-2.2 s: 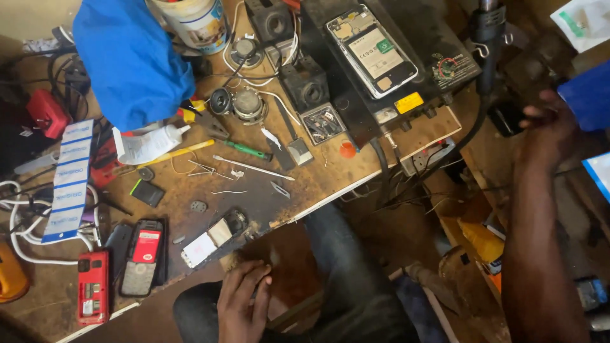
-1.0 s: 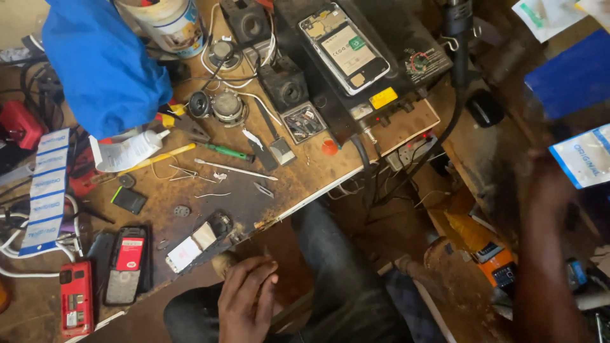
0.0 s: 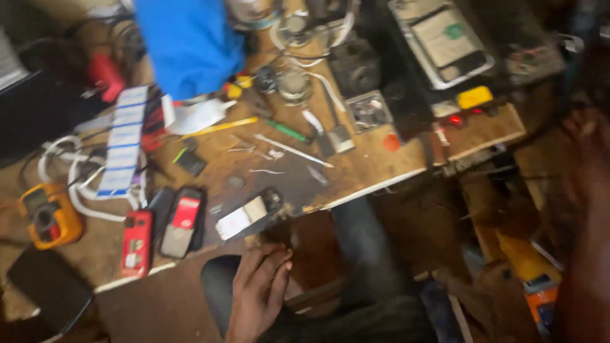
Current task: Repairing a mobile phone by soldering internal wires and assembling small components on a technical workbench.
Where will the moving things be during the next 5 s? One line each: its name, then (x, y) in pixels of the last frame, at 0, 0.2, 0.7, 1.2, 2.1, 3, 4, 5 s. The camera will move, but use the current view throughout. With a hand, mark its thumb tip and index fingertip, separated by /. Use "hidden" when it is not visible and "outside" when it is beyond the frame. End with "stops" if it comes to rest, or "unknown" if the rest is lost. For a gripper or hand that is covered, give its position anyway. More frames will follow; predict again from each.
phone circuit board with white keypad: (249, 213) (249, 213) (249, 213) (245, 215) (248, 216) (261, 225) (262, 247) (265, 249)
small round phone speaker: (235, 181) (235, 181) (235, 181) (236, 180) (263, 184) (275, 204) (264, 226) (260, 232)
left hand: (285, 265)/(290, 253) (250, 249)/(245, 238) (241, 238)/(226, 213) (246, 234)/(230, 210) (253, 238)/(230, 214) (268, 246)/(239, 233) (254, 254)/(271, 238) (262, 250)/(272, 239)
right hand: (592, 125)/(582, 107) (529, 180)/(535, 167) (293, 234)/(291, 217) (237, 186)/(234, 173) (270, 195)/(265, 178) (282, 217)/(285, 188) (280, 234)/(277, 218) (268, 242)/(268, 224)

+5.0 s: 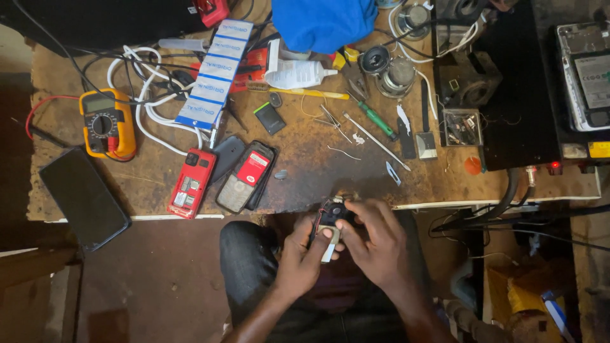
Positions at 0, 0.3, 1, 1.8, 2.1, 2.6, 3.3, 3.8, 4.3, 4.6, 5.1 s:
phone circuit board with white keypad: (330, 229) (328, 229) (331, 229) (333, 233) (333, 234) (333, 232) (329, 233) (321, 223) (319, 197) (315, 200) (317, 202)
small round phone speaker: (336, 211) (335, 212) (342, 227) (348, 223) (351, 229) (348, 235) (343, 234) (334, 218) (329, 184) (329, 191) (326, 195)
left hand: (328, 229)/(335, 221) (328, 229)/(334, 218) (330, 230)/(336, 218) (332, 232)/(340, 220) (331, 233)/(340, 226) (327, 230)/(340, 227) (322, 227)/(337, 232) (312, 216)/(328, 215) (309, 190)/(323, 197) (299, 188)/(324, 198) (311, 191)/(324, 196)
right hand: (343, 223)/(347, 205) (338, 219)/(344, 209) (349, 232)/(352, 225) (357, 222)/(351, 213) (359, 226)/(352, 218) (355, 233)/(342, 223) (350, 233)/(335, 223) (344, 217)/(329, 207) (337, 184)/(324, 175) (342, 189)/(326, 182) (338, 192)/(321, 183)

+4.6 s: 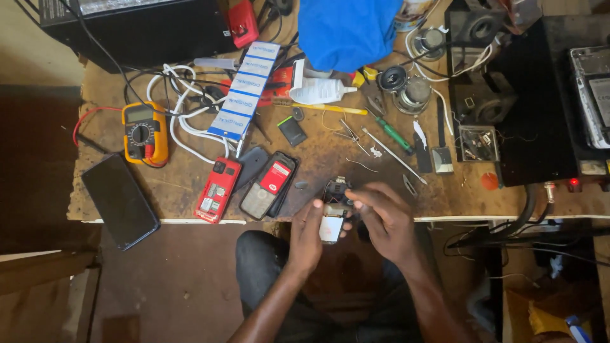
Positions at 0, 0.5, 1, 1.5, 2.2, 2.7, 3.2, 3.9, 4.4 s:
left hand: (319, 198)/(342, 209) (331, 201)/(342, 208) (326, 200)/(343, 210) (327, 204)/(340, 217) (330, 206)/(345, 217) (332, 206)/(343, 209) (325, 203)/(340, 212) stops
right hand: (361, 200)/(346, 193) (358, 203)/(341, 194) (359, 203)/(344, 198) (339, 218)/(340, 203) (346, 211)/(340, 204) (344, 204)/(335, 197) (342, 205)/(333, 198) (348, 198)/(347, 191) (349, 197)/(345, 190)

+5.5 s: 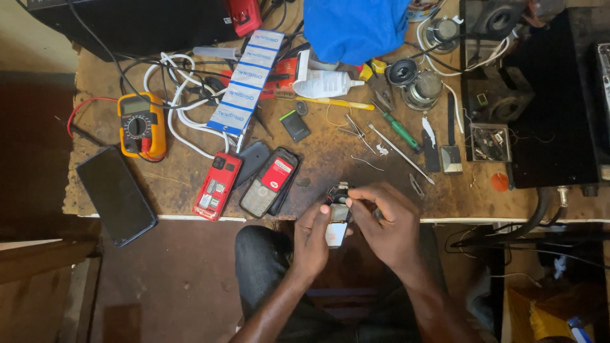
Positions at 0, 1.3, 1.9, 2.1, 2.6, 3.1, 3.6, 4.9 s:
phone circuit board with white keypad: (338, 215) (339, 218) (339, 218) (338, 217) (338, 218) (336, 228) (336, 227) (343, 230)
left hand: (326, 204)/(345, 213) (344, 210)/(349, 212) (339, 210)/(346, 211) (338, 210)/(346, 208) (338, 211)/(346, 209) (333, 208)/(345, 208) (333, 207)/(346, 206) (349, 224)/(355, 202)
right hand: (355, 199)/(350, 192) (344, 197)/(354, 184) (340, 193)/(345, 178) (340, 196)/(343, 177) (342, 197)/(346, 178) (342, 208)/(341, 188) (354, 212)/(348, 194) (368, 211)/(361, 198)

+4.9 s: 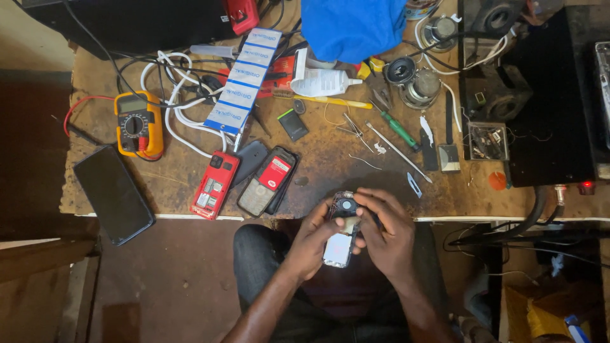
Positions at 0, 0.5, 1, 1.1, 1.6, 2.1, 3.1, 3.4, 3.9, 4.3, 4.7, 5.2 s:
phone circuit board with white keypad: (341, 229) (342, 232) (389, 271) (409, 281) outside outside outside outside (409, 341) (365, 315) (346, 296) (342, 292)
small round phone speaker: (346, 205) (346, 207) (385, 242) (406, 250) (485, 329) (486, 336) (486, 340) (482, 342) (415, 310) (374, 288) (353, 273) (349, 266)
left hand: (347, 223)/(354, 200) (351, 224)/(354, 207) (388, 257)/(387, 239) (408, 276)/(409, 255) outside/(483, 334) outside/(488, 339) outside outside outside/(423, 307) (375, 311)/(382, 276) (347, 289)/(360, 259) (337, 282)/(353, 275)
right hand: (367, 210)/(360, 197) (369, 216)/(366, 202) (422, 266)/(417, 247) (441, 285)/(435, 263) outside/(571, 336) (564, 342)/(555, 337) outside outside (439, 340)/(447, 335) (386, 318)/(373, 300) (366, 302)/(359, 290) (358, 295)/(353, 281)

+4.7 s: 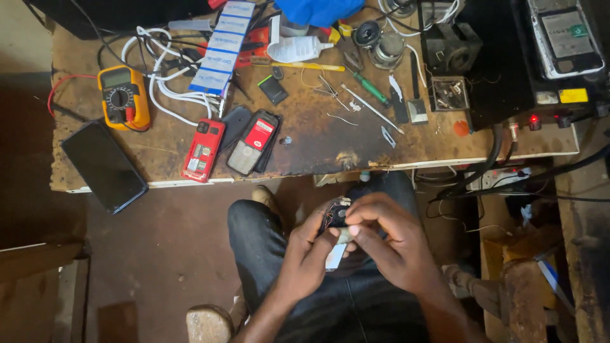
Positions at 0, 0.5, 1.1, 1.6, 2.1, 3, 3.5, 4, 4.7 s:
phone circuit board with white keypad: (336, 234) (333, 235) (329, 155) (318, 153) (319, 158) stops
small round phone speaker: (341, 213) (338, 212) (330, 134) (320, 134) (320, 137) (320, 139) (319, 140) (319, 139) hidden
left hand: (337, 226)/(347, 202) (328, 227)/(342, 220) (326, 143)/(329, 131) (304, 140)/(307, 133) (309, 145)/(308, 142) (308, 145)/(308, 145) (311, 147)/(309, 147) (308, 144)/(309, 146) (305, 144)/(308, 146)
right hand: (354, 230)/(348, 224) (347, 231)/(342, 221) (338, 146)/(338, 140) (328, 140)/(327, 135) (329, 142)/(326, 136) (334, 142)/(333, 136) (325, 137)/(323, 131) (325, 141)/(320, 135) (323, 146)/(320, 140)

